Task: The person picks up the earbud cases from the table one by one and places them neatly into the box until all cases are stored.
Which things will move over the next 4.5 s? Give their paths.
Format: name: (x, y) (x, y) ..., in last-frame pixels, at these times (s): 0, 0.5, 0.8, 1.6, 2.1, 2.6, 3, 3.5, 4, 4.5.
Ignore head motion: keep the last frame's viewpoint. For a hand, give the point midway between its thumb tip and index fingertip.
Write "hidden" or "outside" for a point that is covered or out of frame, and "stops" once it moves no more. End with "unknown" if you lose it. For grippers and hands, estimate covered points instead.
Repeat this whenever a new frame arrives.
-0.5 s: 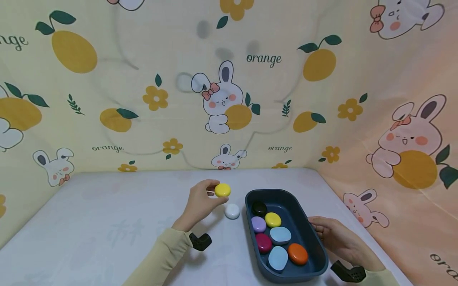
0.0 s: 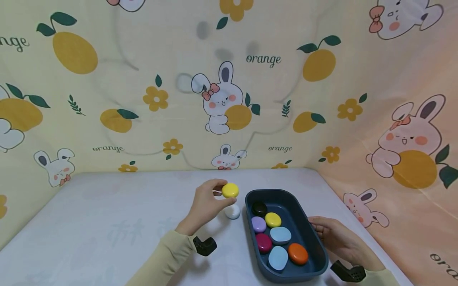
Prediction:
yellow round earbud case: (230, 191) (240, 196) (249, 202) (270, 228) (273, 235) (273, 245) (265, 242) stops
left hand: (236, 191) (246, 196) (255, 203) (277, 227) (280, 235) (282, 235) (268, 209) (236, 196) (236, 201) (234, 201)

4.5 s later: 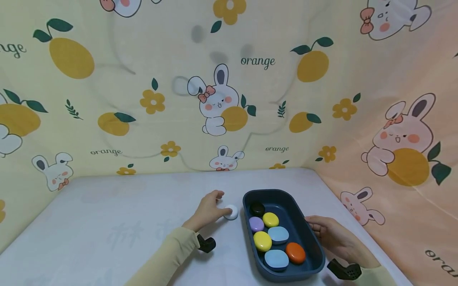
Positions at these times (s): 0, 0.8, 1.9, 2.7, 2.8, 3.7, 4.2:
white round earbud case: (230, 212) (231, 211) (232, 201) (266, 215) (271, 220) (296, 251) (301, 253)
left hand: (232, 202) (237, 209) (239, 199) (274, 214) (279, 219) (296, 238) (288, 230)

